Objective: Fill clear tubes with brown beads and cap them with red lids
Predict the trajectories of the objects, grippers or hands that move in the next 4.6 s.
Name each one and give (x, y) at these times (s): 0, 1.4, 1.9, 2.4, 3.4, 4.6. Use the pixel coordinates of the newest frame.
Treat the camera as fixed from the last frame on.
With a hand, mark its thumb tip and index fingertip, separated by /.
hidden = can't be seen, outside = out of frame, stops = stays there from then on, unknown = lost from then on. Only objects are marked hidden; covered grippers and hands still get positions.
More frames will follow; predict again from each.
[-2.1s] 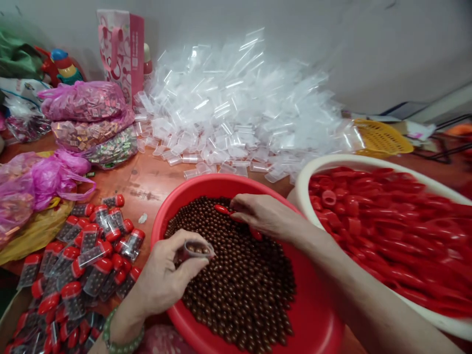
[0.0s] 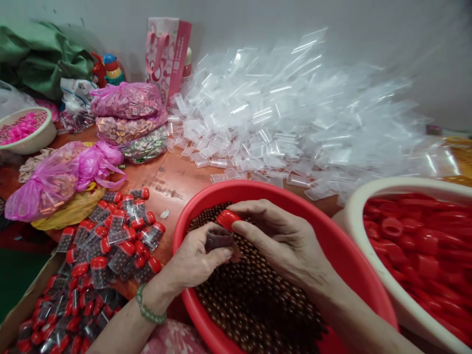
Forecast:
clear plastic tube of brown beads: (220, 241) (217, 243) (207, 252) hidden hidden hidden
red plastic lid: (228, 219) (219, 231) (207, 237) hidden hidden hidden
left hand: (247, 253)/(236, 241) (242, 257)/(237, 252) (209, 217)/(222, 232) unknown
right hand: (234, 223)/(228, 215) (217, 252)/(211, 225) (205, 255)/(201, 227) (216, 273)/(206, 235) (204, 166)/(205, 162) (241, 231)/(245, 234)

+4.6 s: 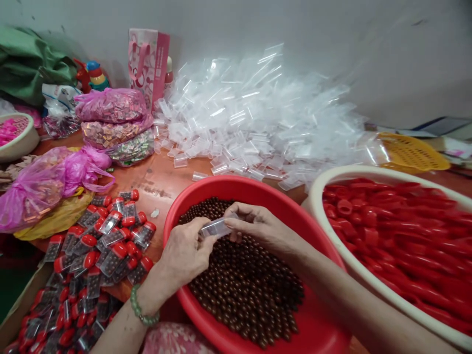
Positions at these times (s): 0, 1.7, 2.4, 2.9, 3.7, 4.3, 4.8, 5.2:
clear plastic tube of brown beads: (215, 229) hidden (222, 244) (224, 233) (225, 237) (218, 239) (218, 245) (215, 240)
right hand: (223, 221)/(227, 224) (234, 224)/(232, 231) (241, 254)/(232, 242) (241, 256)/(233, 249) (228, 260)/(225, 263) (236, 264)/(234, 270) (222, 255)/(222, 245) (219, 249)/(239, 247)

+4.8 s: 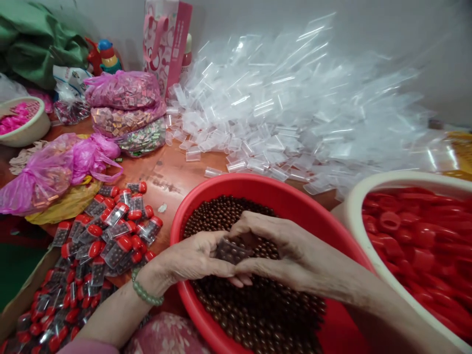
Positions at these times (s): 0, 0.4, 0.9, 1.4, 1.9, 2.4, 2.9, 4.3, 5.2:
red plastic lid: (285, 232) (285, 232) (285, 232) (285, 232) (267, 225) (232, 234) (230, 224) (221, 222) (220, 221)
clear plastic tube of brown beads: (231, 251) (228, 245) (226, 245) (217, 230) (219, 229) (207, 226) (201, 217) (217, 235) (215, 233)
left hand: (252, 277)/(250, 263) (249, 267)/(244, 256) (251, 268)/(247, 255) (223, 215)/(229, 221) (239, 235)/(236, 227) (235, 232)/(224, 228) (228, 223)/(216, 218) (243, 247)/(233, 249) (240, 244)/(226, 251)
right hand: (234, 262)/(235, 251) (231, 256)/(255, 256) (228, 252)/(242, 249) (272, 212)/(277, 215) (274, 233)/(269, 228) (238, 240)/(225, 235) (247, 233)/(233, 226) (226, 227)/(215, 218) (214, 246)/(215, 214)

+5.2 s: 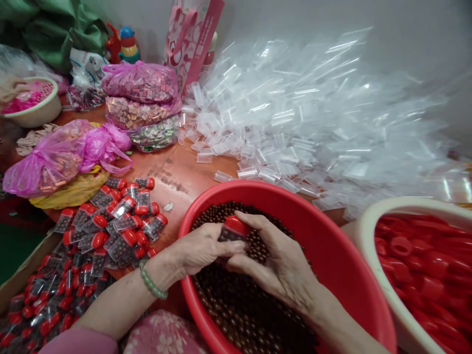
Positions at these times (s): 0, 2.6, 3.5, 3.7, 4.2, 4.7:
clear plastic tube of brown beads: hidden (252, 268) (248, 259) (243, 259) (254, 265) (264, 262)
left hand: (260, 252)/(240, 257) (262, 283)/(266, 278) (261, 279)/(259, 274) (258, 278)/(257, 273) (272, 281)/(271, 271) (285, 294)/(282, 281)
right hand: (227, 250)/(231, 217) (267, 276)/(254, 264) (264, 267)/(269, 271) (259, 267)/(268, 274) (281, 260)/(281, 248) (294, 283)/(291, 267)

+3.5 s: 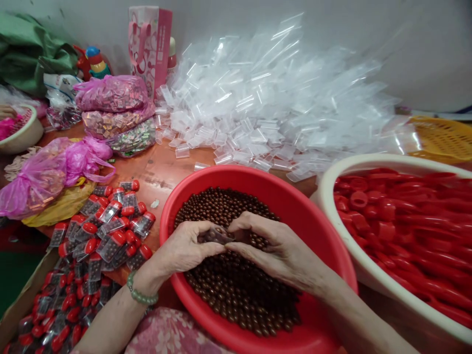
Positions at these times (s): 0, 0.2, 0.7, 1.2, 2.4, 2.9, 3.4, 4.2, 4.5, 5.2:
clear plastic tube of brown beads: (218, 236) (214, 237) (221, 239) (230, 235) (225, 231) (236, 255) (242, 272) (239, 264) (247, 273) (262, 287)
red plastic lid: hidden hidden hidden hidden hidden hidden hidden (290, 276) (305, 300) (299, 320)
left hand: (229, 251)/(230, 247) (228, 250)/(228, 247) (235, 250)/(236, 242) (247, 258)/(246, 248) (239, 255)/(244, 231) (243, 290)/(256, 241) (265, 309)/(262, 268) (279, 283)/(251, 264) (293, 297)/(264, 273) (308, 323)/(277, 293)
right hand: (229, 239)/(234, 242) (226, 241)/(233, 245) (240, 230)/(241, 220) (249, 247)/(247, 234) unknown

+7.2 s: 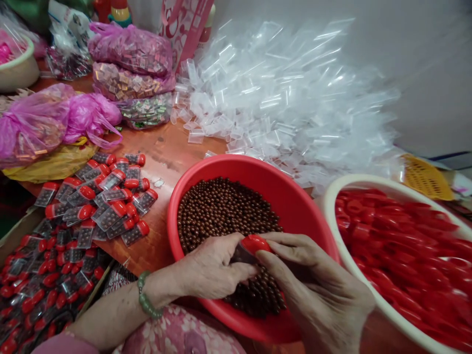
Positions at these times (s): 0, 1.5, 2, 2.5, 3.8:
clear plastic tube of brown beads: (246, 256) (235, 263) (186, 278) hidden hidden
red plastic lid: (256, 244) (239, 243) (194, 255) hidden hidden
left hand: (256, 273)/(263, 265) (231, 226)/(234, 250) unknown
right hand: (256, 253)/(260, 249) (216, 258)/(227, 231) (202, 278)/(193, 244) (236, 191)/(229, 182) (278, 194)/(263, 190)

